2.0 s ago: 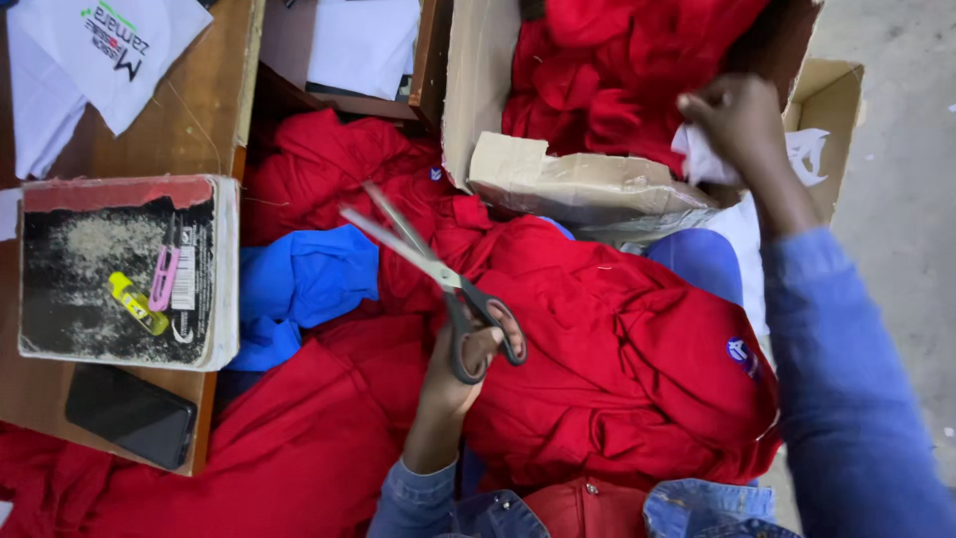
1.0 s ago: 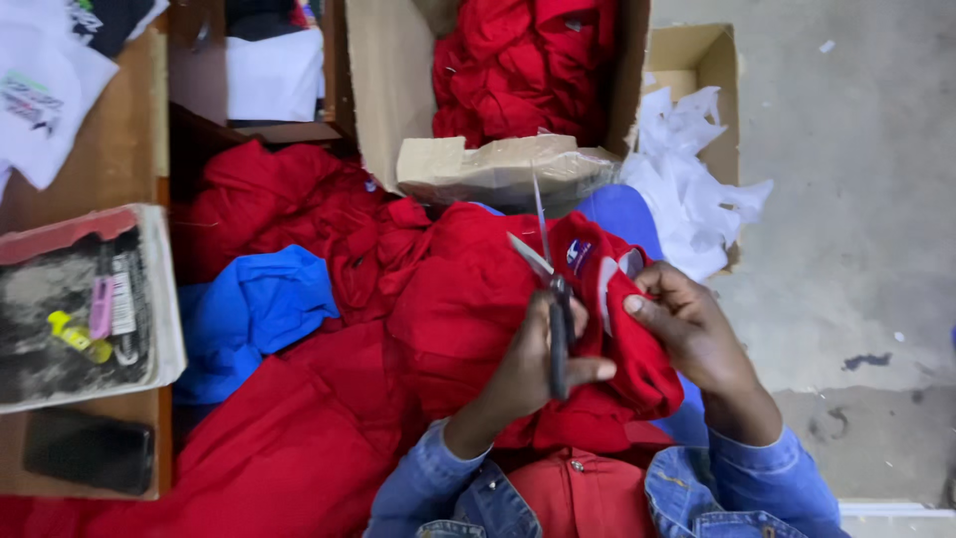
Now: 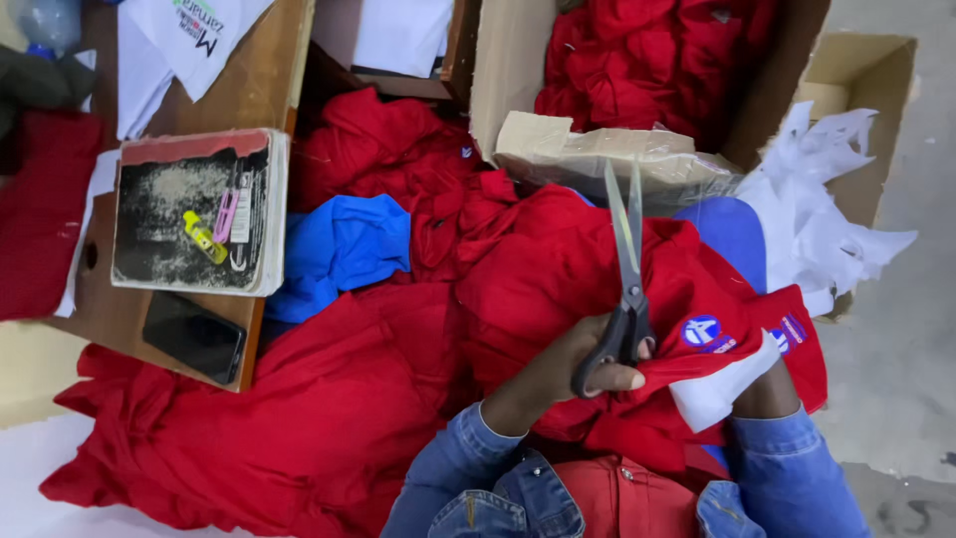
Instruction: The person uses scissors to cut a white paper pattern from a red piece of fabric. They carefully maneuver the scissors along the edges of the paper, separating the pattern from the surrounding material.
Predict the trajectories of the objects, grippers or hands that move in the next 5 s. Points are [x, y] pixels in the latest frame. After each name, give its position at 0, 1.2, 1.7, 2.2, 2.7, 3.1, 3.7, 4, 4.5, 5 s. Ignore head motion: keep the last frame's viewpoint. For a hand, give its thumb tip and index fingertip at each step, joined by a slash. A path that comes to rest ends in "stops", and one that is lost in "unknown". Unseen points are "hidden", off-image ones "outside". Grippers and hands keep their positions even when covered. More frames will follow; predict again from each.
black-handled scissors: [632, 296] [531, 242] [537, 265] [579, 286] [602, 308] [575, 386] [591, 365] [593, 362] [602, 357] [571, 354]
red shirt with blue logo: [590, 299] [562, 302] [549, 295] [554, 288] [562, 284] [568, 286] [555, 290] [553, 287] [559, 284] [565, 279]
white backing paper: [723, 386] [655, 302] [635, 297] [667, 301] [687, 284] [708, 252] [685, 296] [691, 306] [676, 320] [677, 330]
left hand: [646, 383]/[650, 349] [580, 285]/[563, 273] [591, 319]/[572, 276] [614, 360]/[603, 330] [610, 341]/[598, 321] [546, 440]/[533, 431] [580, 421]/[564, 401] [582, 408]/[568, 380] [594, 404]/[576, 390] [511, 377]/[510, 363]
right hand: [642, 360]/[630, 341] [714, 325]/[744, 332] [595, 397]/[644, 310] [681, 321]/[680, 316] [688, 307]/[699, 281] [722, 281]/[725, 258] [658, 343]/[663, 326] [664, 344]/[667, 332] [658, 356]/[665, 351] [775, 305]/[716, 330]

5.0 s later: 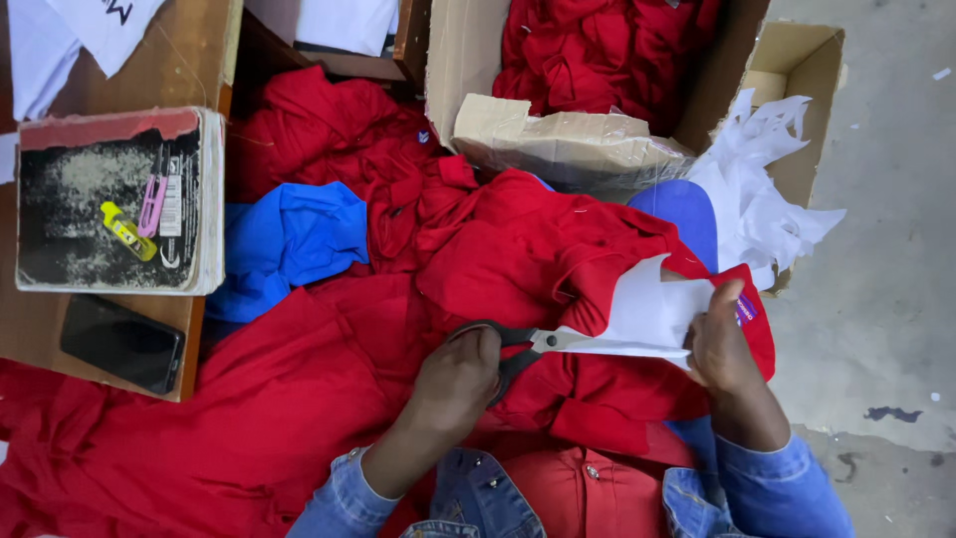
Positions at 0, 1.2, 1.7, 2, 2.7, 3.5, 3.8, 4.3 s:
black-handled scissors: [547, 341] [549, 354] [556, 361] [553, 360] [501, 315] [520, 231] [562, 262] [584, 263]
red shirt with blue logo: [538, 266] [533, 266] [526, 268] [525, 265] [531, 272] [569, 256] [548, 276] [546, 278]
white backing paper: [648, 314] [640, 308] [635, 332] [631, 333] [616, 349] [608, 305] [621, 304] [655, 331]
left hand: [486, 367]/[485, 353] [527, 415]/[513, 387] [539, 414]/[523, 391] [543, 408]/[535, 372] [502, 363]/[491, 338] [564, 289]/[574, 266] [630, 337]/[628, 287] [614, 343]/[583, 324]
right hand: [741, 287]/[684, 313] [612, 331]/[615, 344] [599, 354]/[603, 384] [598, 357]/[599, 368] [601, 345]/[620, 338] [619, 295]/[620, 301] [611, 305]/[626, 272] [629, 339]/[674, 369]

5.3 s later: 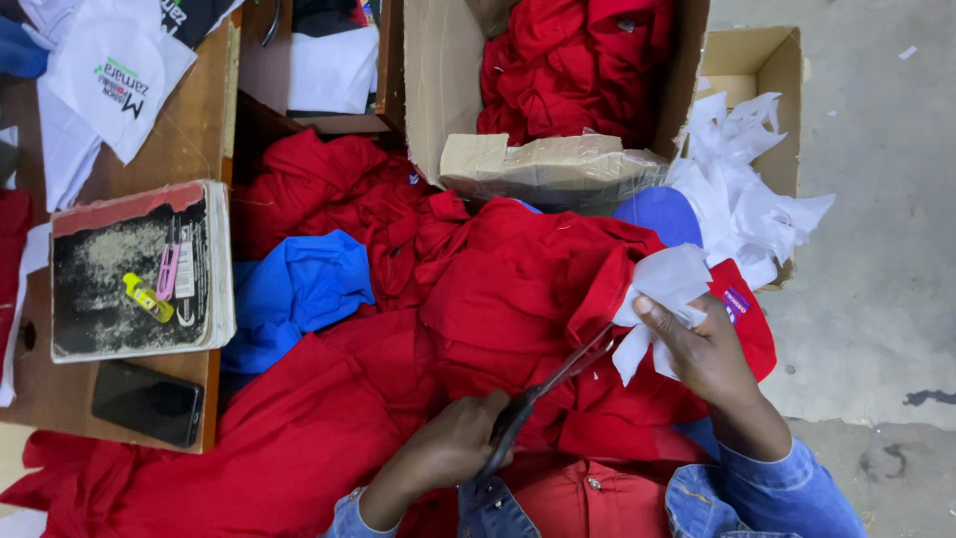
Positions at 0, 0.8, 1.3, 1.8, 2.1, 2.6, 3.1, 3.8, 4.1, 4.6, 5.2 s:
black-handled scissors: [532, 395] [550, 379] [534, 379] [520, 382] [519, 393] [511, 396] [512, 357] [428, 225] [408, 247] [428, 246] [506, 266]
red shirt with blue logo: [530, 291] [514, 288] [521, 285] [523, 280] [518, 278] [511, 283] [519, 280] [535, 273] [496, 256] [592, 48] [582, 75]
white backing paper: [662, 303] [613, 346] [626, 366] [652, 351] [620, 363] [590, 384] [586, 390] [659, 331] [518, 353] [622, 103] [749, 206]
left hand: [505, 448]/[502, 429] [534, 435]/[518, 412] [483, 422]/[482, 402] [481, 411]/[474, 407] [494, 433]/[484, 420] [488, 449]/[474, 435] [510, 400]/[493, 395] [486, 268]/[467, 238] [498, 321]/[483, 294] [482, 286]/[486, 283] [544, 325]/[542, 312]
right hand: [640, 303]/[673, 332] [589, 362]/[610, 382] [653, 389]/[622, 332] [643, 331]/[646, 333] [614, 349]/[612, 342] [581, 378]/[581, 373] [582, 378]/[571, 385] [608, 322]/[640, 219] [486, 294]/[516, 222] [596, 66]/[622, 72] [772, 159]/[793, 175]

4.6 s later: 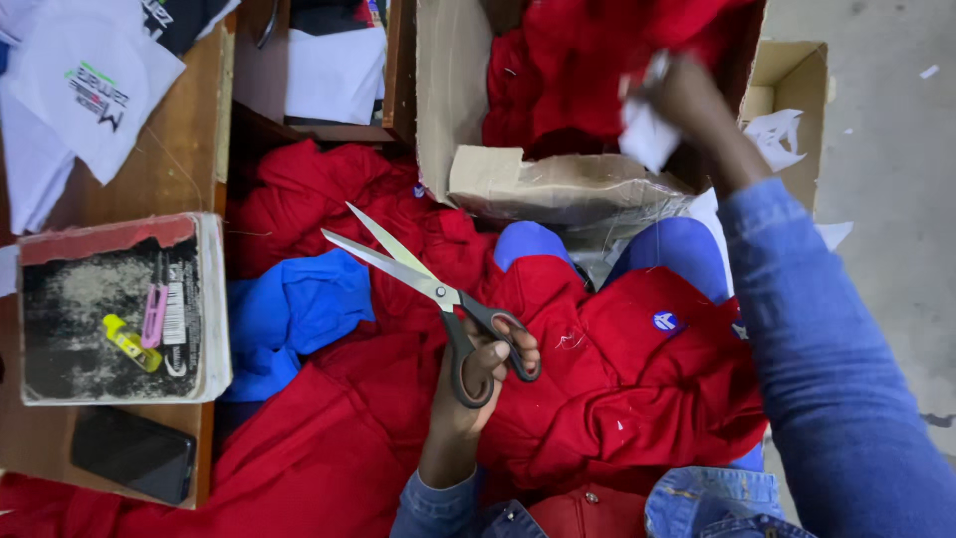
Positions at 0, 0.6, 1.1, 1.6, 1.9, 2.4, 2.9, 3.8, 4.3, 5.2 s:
black-handled scissors: [445, 296] [526, 314] [599, 345] [575, 354] [602, 395] [572, 388] [576, 365] [520, 347] [512, 390] [534, 320]
red shirt with blue logo: [620, 67] [606, 96] stops
white backing paper: [648, 127] [768, 236] hidden hidden hidden hidden hidden hidden hidden hidden
red shirt with blue logo: [627, 389] [627, 389] [643, 428] [594, 435] [576, 416] [572, 417] [567, 420] [580, 423] [580, 430] [571, 430]
white backing paper: hidden hidden hidden hidden hidden [635, 492] [613, 474] [617, 455] [602, 371] [611, 390]
left hand: [505, 345]/[507, 336] [567, 380]/[564, 364] [636, 427]/[619, 388] [623, 429]/[625, 412] [626, 453]/[600, 425] [627, 480]/[615, 445] [613, 454]/[605, 415] [578, 425]/[563, 392] [583, 390]/[578, 386] [575, 389]/[575, 338]
right hand: [623, 86]/[650, 95] [799, 191]/[815, 205] [724, 362]/[712, 346] [634, 470]/[641, 382] [643, 440]/[656, 376] [631, 440]/[635, 447] [634, 420]/[596, 396] [674, 465]/[673, 481] [636, 392]/[625, 389] [681, 471]/[676, 460]

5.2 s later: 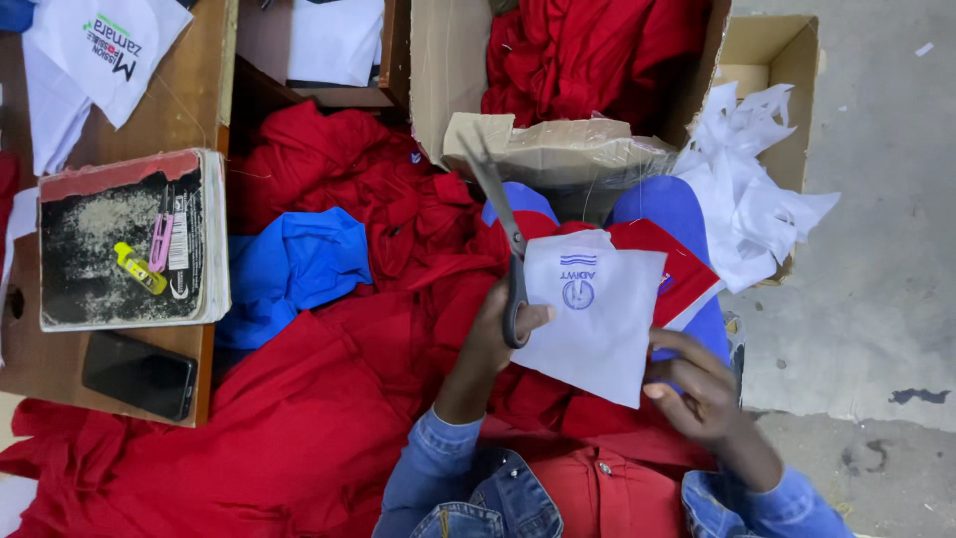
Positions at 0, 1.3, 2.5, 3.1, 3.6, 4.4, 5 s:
black-handled scissors: [517, 248] [572, 255] [569, 390] [589, 375] [591, 380] [594, 355] [594, 356]
red shirt with blue logo: [553, 359] [532, 330] [544, 309] [541, 307] [540, 308] [524, 302] [520, 304]
white backing paper: [589, 314] [620, 263] [695, 205] [694, 210] [682, 214] [644, 236] [669, 251]
left hand: [553, 310]/[557, 268] [615, 312]/[597, 284] [548, 440]/[532, 428] [570, 435]/[554, 424] [574, 439]/[561, 432] [594, 413]/[582, 399] [597, 405]/[585, 373]
right hand: [651, 384]/[649, 381] [599, 340]/[627, 294] [694, 259]/[677, 247] [704, 270]/[692, 256] [705, 267]/[689, 247] [664, 297]/[654, 326] [654, 330]/[649, 359]

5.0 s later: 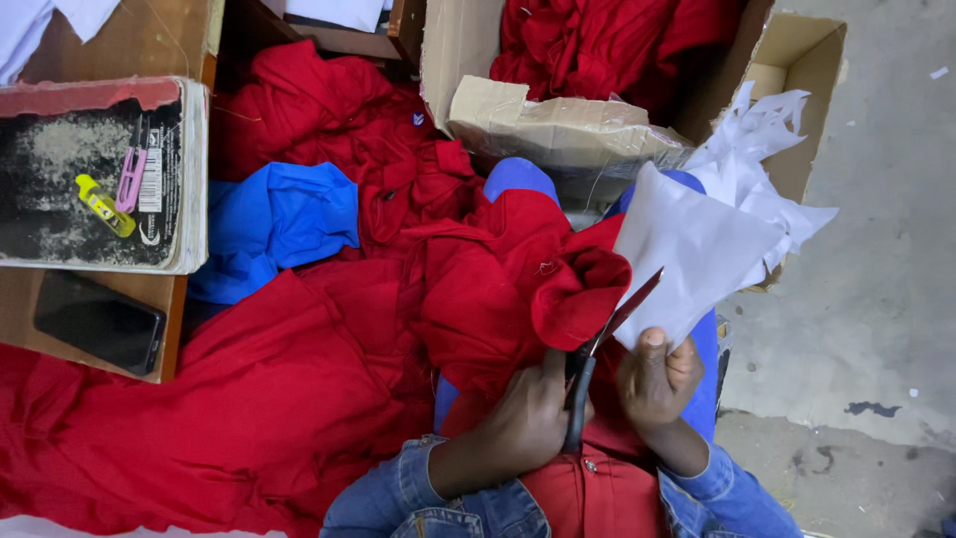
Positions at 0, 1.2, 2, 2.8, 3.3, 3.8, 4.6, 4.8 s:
black-handled scissors: [589, 351] [534, 340] [534, 357] [513, 364] [535, 377] [535, 369] [526, 334] [499, 277]
white backing paper: [684, 254] [640, 323] [624, 346] [615, 358] [669, 321] [616, 336] [578, 365] [593, 368]
left hand: [586, 402]/[577, 368] [489, 340]/[468, 338] [498, 395]/[481, 389] [448, 370]/[451, 371] [510, 408]/[489, 395] [511, 415]/[494, 405] [511, 378]/[499, 369] [497, 314]/[484, 294]
right hand: [658, 334]/[647, 362] [725, 312]/[624, 283] [611, 346]/[623, 297] [632, 326]/[612, 347] [675, 321]/[668, 328] [617, 352]/[611, 357] [576, 393]/[571, 368] [598, 359]/[609, 369]

